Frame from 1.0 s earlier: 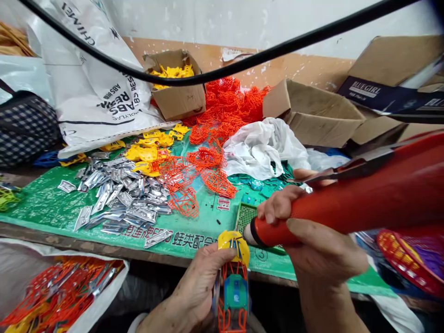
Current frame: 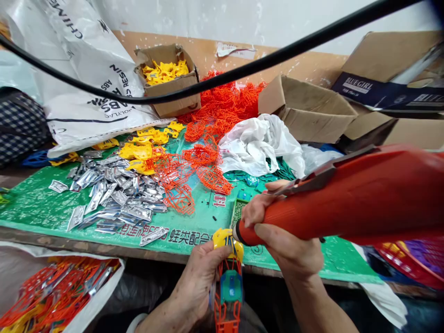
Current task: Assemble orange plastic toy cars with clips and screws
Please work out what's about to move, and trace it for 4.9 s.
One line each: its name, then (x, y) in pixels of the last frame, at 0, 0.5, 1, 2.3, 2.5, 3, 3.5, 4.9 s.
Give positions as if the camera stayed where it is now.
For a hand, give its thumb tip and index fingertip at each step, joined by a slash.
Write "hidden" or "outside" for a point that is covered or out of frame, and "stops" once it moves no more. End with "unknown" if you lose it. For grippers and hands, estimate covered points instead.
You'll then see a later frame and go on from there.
red electric screwdriver: (350, 201) (319, 163) (293, 166) (306, 164) (353, 173) (359, 198) (371, 197) (376, 202)
orange toy car with yellow hood: (228, 279) (228, 272) (228, 270) (227, 270) (227, 269) (227, 269) (227, 267) (229, 272)
left hand: (240, 247)/(239, 248) (234, 242)/(234, 246) (233, 241)/(232, 246) (232, 240)/(231, 241) (231, 239)/(231, 240) (231, 238)/(228, 240) (232, 240)/(231, 240) (232, 243)/(233, 245)
right hand: (254, 225)/(259, 202) (264, 182)/(272, 180) (251, 180)/(257, 182) (258, 179)/(265, 178) (277, 192)/(291, 174) (283, 222)/(297, 192) (295, 226)/(307, 190) (280, 225)/(295, 187)

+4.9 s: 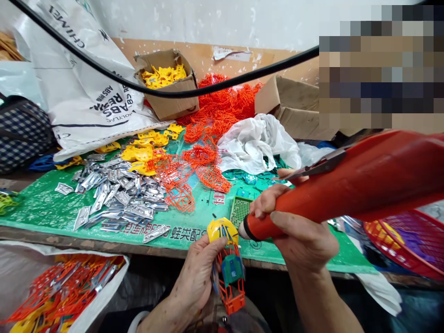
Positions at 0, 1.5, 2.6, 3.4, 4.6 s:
red electric screwdriver: (350, 188) (291, 165) (292, 165) (331, 182) (334, 173)
left hand: (230, 237)/(231, 239) (232, 236)/(237, 238) (222, 226)/(225, 230) (225, 230)/(225, 230) (222, 227)/(222, 231)
right hand: (269, 213)/(284, 179) (252, 178)/(258, 178) (255, 180)/(260, 180) (255, 210)/(271, 184) (262, 199)/(273, 189)

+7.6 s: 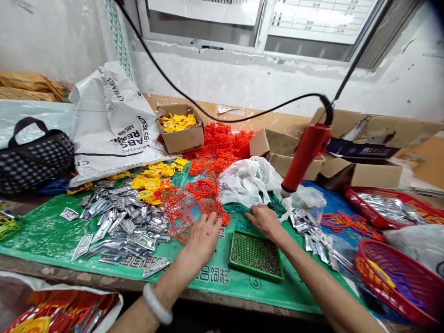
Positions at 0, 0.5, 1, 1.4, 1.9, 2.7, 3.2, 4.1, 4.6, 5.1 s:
red electric screwdriver: (305, 157) (305, 157) (305, 157) (305, 157) (305, 157) (305, 157) (305, 157) (305, 157) (305, 157) (265, 170)
orange lattice car frame: (214, 209) (209, 212) (210, 212) (210, 211) (226, 234) (217, 262) (220, 251) (220, 252) (225, 261) (227, 273)
teal plastic car canopy: hidden hidden hidden hidden (247, 232) (231, 255) (228, 256) (229, 255) (227, 260) (229, 269)
left hand: (211, 231)/(221, 224) (217, 218)/(212, 218) unknown
right hand: (247, 213)/(250, 213) (241, 210)/(244, 206) (240, 204)/(244, 205) (265, 202)/(265, 202) (246, 237)/(240, 228) (227, 269)/(226, 248) (225, 262)/(225, 243) (226, 260)/(225, 243) (286, 199)/(313, 178) (251, 179)/(256, 174)

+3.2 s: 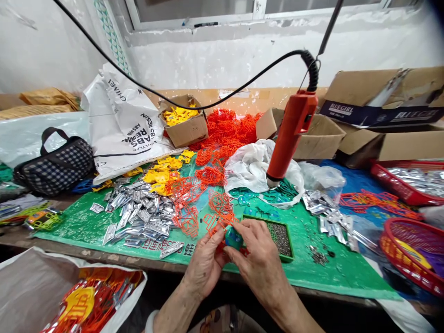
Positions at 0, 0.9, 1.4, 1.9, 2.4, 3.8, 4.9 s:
red electric screwdriver: (290, 137) (290, 137) (290, 137) (273, 152) (279, 175) (308, 169) (307, 184)
orange lattice car frame: (225, 234) (226, 234) (232, 242) (235, 252) (240, 252) (238, 250) (235, 248)
teal plastic car canopy: (233, 238) (234, 238) (233, 242) (235, 250) (240, 252) (240, 249) (240, 248)
left hand: (226, 229)/(228, 225) (230, 234)/(230, 225) (237, 242)/(234, 229) (239, 250)/(238, 238) (245, 251)/(243, 242) (246, 247)/(243, 240) (247, 251)/(247, 241)
right hand: (231, 243)/(229, 226) (232, 242)/(229, 226) (291, 179)/(322, 154) (252, 162)/(258, 157) (252, 189)/(260, 189) (264, 195)/(270, 188) (249, 216)/(257, 220)

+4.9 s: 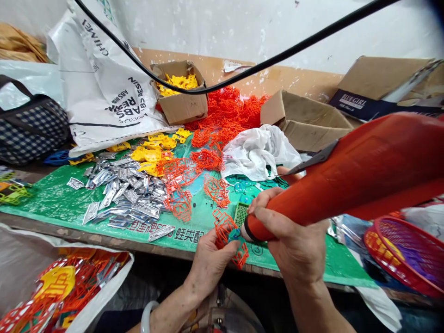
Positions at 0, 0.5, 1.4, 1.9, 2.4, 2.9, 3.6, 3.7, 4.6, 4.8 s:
red electric screwdriver: (350, 178) (346, 184) (340, 167) (292, 169) (293, 170) (315, 167) (355, 195) (354, 195) (357, 194) (349, 173)
teal plastic car canopy: (234, 237) (233, 239) (230, 238) (232, 238) (232, 238) (229, 237) (228, 234) (228, 233) stops
left hand: (243, 241)/(243, 230) (242, 241)/(239, 236) (238, 238)/(235, 237) (239, 238)/(235, 237) (238, 236)/(232, 230) (233, 235)/(231, 227) (235, 231)/(231, 222) (235, 230)/(230, 221) (234, 228)/(232, 221) (231, 225)/(228, 219)
right hand: (255, 208)/(265, 214) (256, 212)/(265, 215) (271, 187)/(278, 185) (258, 181)/(262, 183) (257, 182)/(262, 183) (268, 182)/(275, 182) (273, 218)/(296, 181) (270, 218)/(293, 181) (269, 219)/(281, 195) (274, 191)/(282, 188)

